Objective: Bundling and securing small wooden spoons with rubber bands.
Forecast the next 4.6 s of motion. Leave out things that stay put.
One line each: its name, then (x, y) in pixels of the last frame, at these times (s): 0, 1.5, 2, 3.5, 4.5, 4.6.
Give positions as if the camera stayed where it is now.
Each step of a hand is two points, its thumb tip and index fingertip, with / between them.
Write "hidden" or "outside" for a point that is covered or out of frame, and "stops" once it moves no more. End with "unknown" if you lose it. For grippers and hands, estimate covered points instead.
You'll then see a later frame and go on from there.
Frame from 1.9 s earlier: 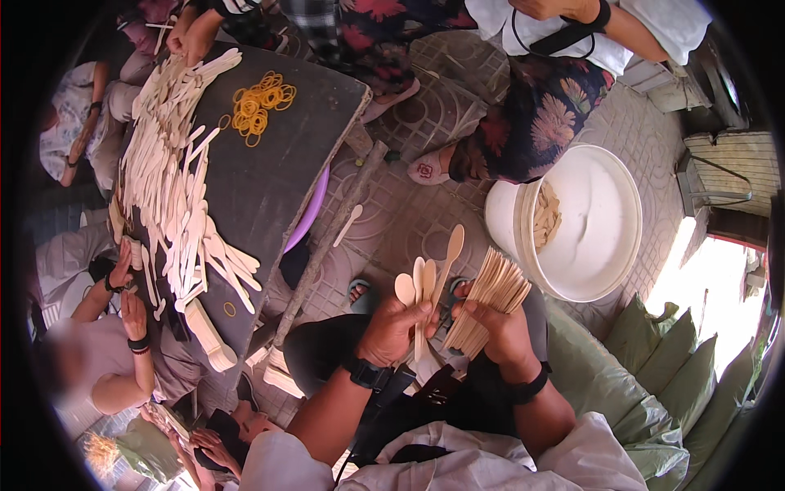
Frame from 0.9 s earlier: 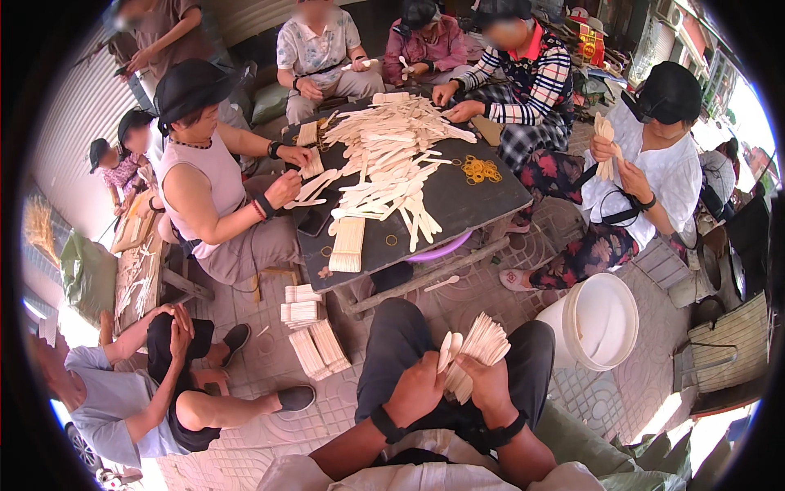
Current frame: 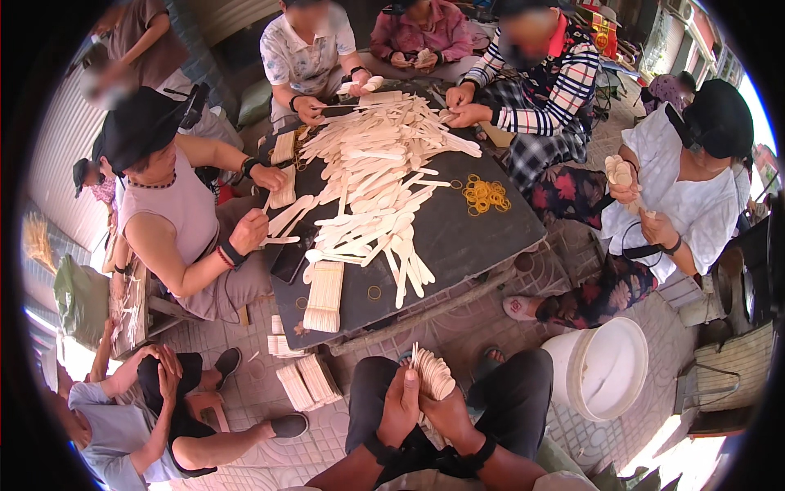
stacked bundle of wooden spoons: (433, 378) (445, 459) (445, 473) outside (465, 441) (465, 441)
left hand: (415, 373)/(428, 368) (431, 457)/(434, 424) (432, 466)/(438, 436) (459, 487)/(444, 470) (454, 466)/(459, 461) (454, 467)/(458, 461)
right hand: (415, 393)/(418, 372) (438, 467)/(432, 443) (439, 480)/(421, 460) outside (465, 431)/(445, 425) (465, 431)/(445, 425)

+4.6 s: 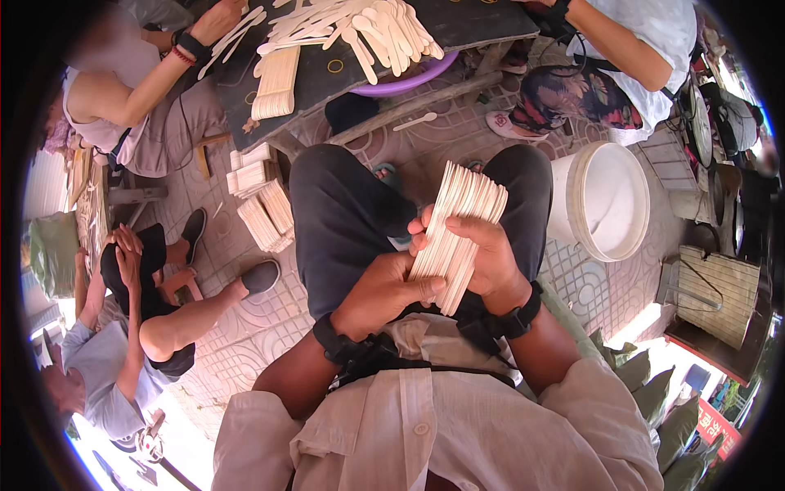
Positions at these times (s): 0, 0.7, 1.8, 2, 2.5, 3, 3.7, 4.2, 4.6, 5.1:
stacked bundle of wooden spoons: (457, 239) (450, 216) (456, 211) (459, 207) (466, 208) (462, 160) (488, 40) (495, 19) (487, 56) (472, 184)
left hand: (445, 280)/(449, 275) (442, 267)/(444, 253) (412, 245)/(419, 263) (405, 242)/(418, 262) (414, 256)/(420, 275) (419, 164)/(417, 147) outside outside (364, 31)/(361, 22) (331, 77)/(331, 77)
right hand: (457, 221)/(430, 215) (453, 193)/(427, 187) (460, 188)/(433, 183) (466, 184)/(440, 177) (478, 181)/(452, 174) (454, 151)/(442, 141) (451, 1)/(453, 2) outside (480, 52)/(466, 45) (473, 176)/(450, 168)

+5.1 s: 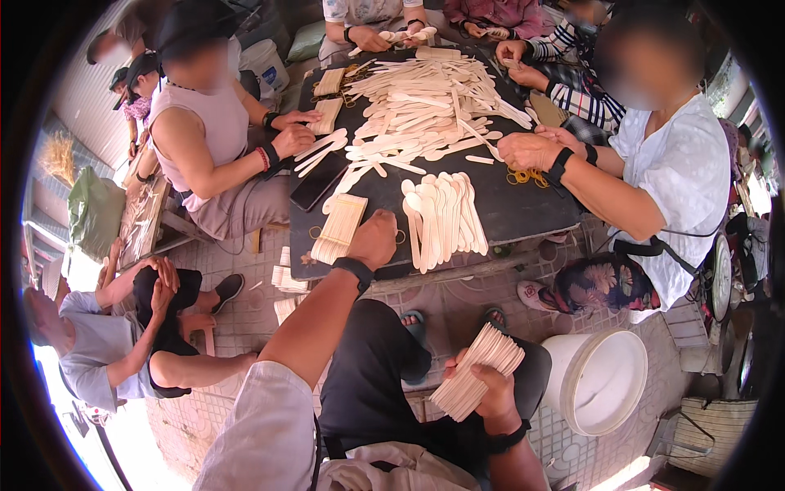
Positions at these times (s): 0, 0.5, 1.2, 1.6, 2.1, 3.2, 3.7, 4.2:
stacked bundle of wooden spoons: (477, 372) (449, 404) (441, 445) (433, 441) (413, 442) (394, 462) (395, 455) (423, 425)
yellow rubber band: (399, 236) (393, 300) (384, 442) (374, 435) (355, 417) (383, 464) (384, 459) (364, 426)
left hand: (391, 231)/(391, 230) (416, 375)/(413, 373) (374, 438)/(378, 444) (347, 428)/(354, 436) (360, 425)/(374, 388) (387, 470)/(418, 425) (376, 466)/(382, 425) (301, 427)/(313, 419)
right hand: (479, 367)/(464, 354) (453, 401)/(431, 385) (451, 443)/(423, 435) (436, 441)/(415, 426) (413, 448)/(387, 434) (380, 470)/(364, 460) (383, 465)/(365, 448) (420, 434)/(402, 403)

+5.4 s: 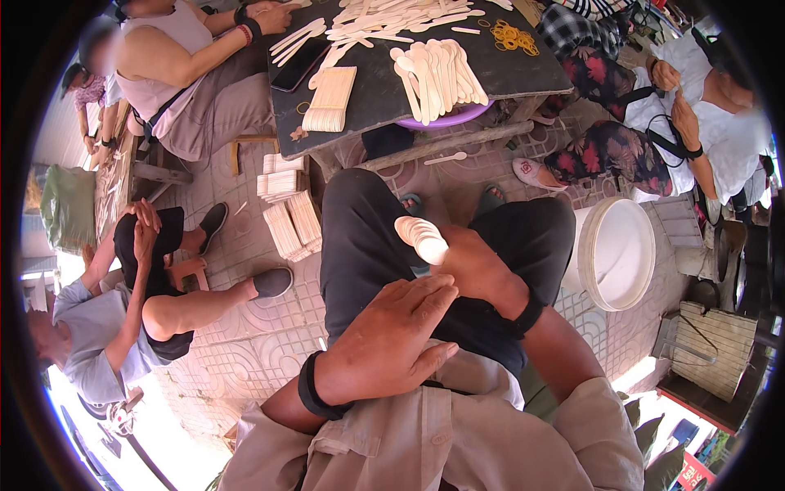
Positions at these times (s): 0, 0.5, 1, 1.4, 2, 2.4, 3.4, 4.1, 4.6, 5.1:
stacked bundle of wooden spoons: (424, 243) (458, 290) (437, 282) (435, 282) (487, 171) (504, 161) (397, 120) (401, 113) (398, 110) (397, 118)
yellow rubber band: hidden (456, 273) (434, 269) (435, 273) (481, 160) (503, 152) (398, 110) stops
small pile of aligned wooden spoons: (439, 79) (439, 79) (439, 79) (439, 79) (439, 79) (455, 66) stops
left hand: (443, 342)/(457, 281) (438, 266)/(441, 235) (423, 259)/(415, 225) (434, 270)/(421, 226) (420, 138)/(401, 121) (460, 97)/(435, 78) (390, 92)/(379, 92) (388, 101)/(364, 82) (382, 97)/(357, 84) (387, 108)/(373, 87)
right hand: (436, 262)/(438, 249) (469, 282)/(427, 266) (455, 265)/(439, 256) (437, 275)/(433, 258) (491, 162)/(486, 151) (511, 153)/(508, 140) (411, 109)/(415, 101) (405, 135)/(420, 88) (403, 140)/(417, 86) (404, 131)/(415, 86)

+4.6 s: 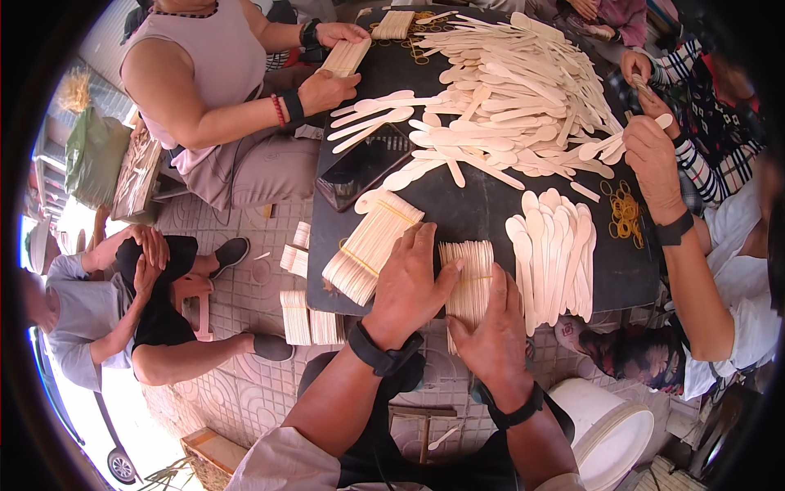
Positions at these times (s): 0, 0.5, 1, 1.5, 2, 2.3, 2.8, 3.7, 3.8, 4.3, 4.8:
stacked bundle of wooden spoons: (467, 288) (462, 296) (457, 295) (455, 292) (463, 288) (462, 290) (462, 289) (491, 237) (491, 237) (481, 239) (486, 246)
yellow rubber band: (473, 277) (470, 281) (460, 277) (462, 274) (463, 271) (464, 269) (460, 267) (479, 261) (482, 260) (473, 259) (476, 263)
left hand: (456, 263)/(430, 224) (455, 276)/(448, 237) (455, 265)/(452, 236) (456, 255)/(451, 232) (445, 265)/(448, 237) (427, 295)/(456, 262) (434, 299)/(457, 269) (470, 252)/(469, 240) (470, 255)/(468, 243) (475, 265)/(478, 243) (477, 266)/(483, 241)
right hand: (458, 321)/(502, 264) (464, 312)/(499, 260) (464, 302)/(476, 260) (468, 290)/(477, 251) (477, 281)/(478, 243) (503, 295)/(489, 260) (496, 295)/(486, 262) (488, 256)/(488, 240) (488, 259)/(488, 242) (482, 264)/(484, 240) (485, 267)/(485, 243)

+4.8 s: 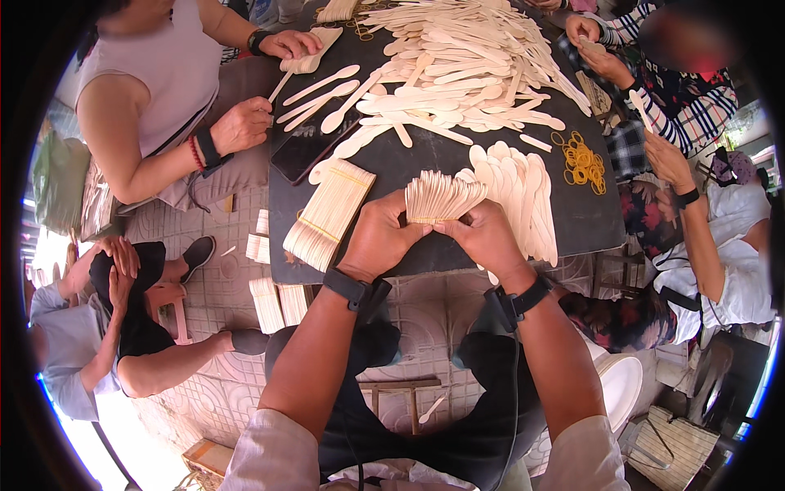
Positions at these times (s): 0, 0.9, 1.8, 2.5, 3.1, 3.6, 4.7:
stacked bundle of wooden spoons: (440, 201) (450, 200) (465, 211) (469, 203) (467, 236) (464, 410) (465, 477)
left hand: (433, 222)/(436, 197) (439, 226)/(437, 189) (457, 217)/(461, 197) (461, 208)/(460, 189) (457, 251)/(453, 232) (457, 430)/(456, 408) outside/(457, 489)
right hand: (441, 222)/(439, 199) (454, 205)/(458, 186) (452, 223)/(460, 205) (464, 210)/(466, 196) (471, 254)/(474, 233) (472, 417)/(481, 402) (478, 472)/(488, 451)

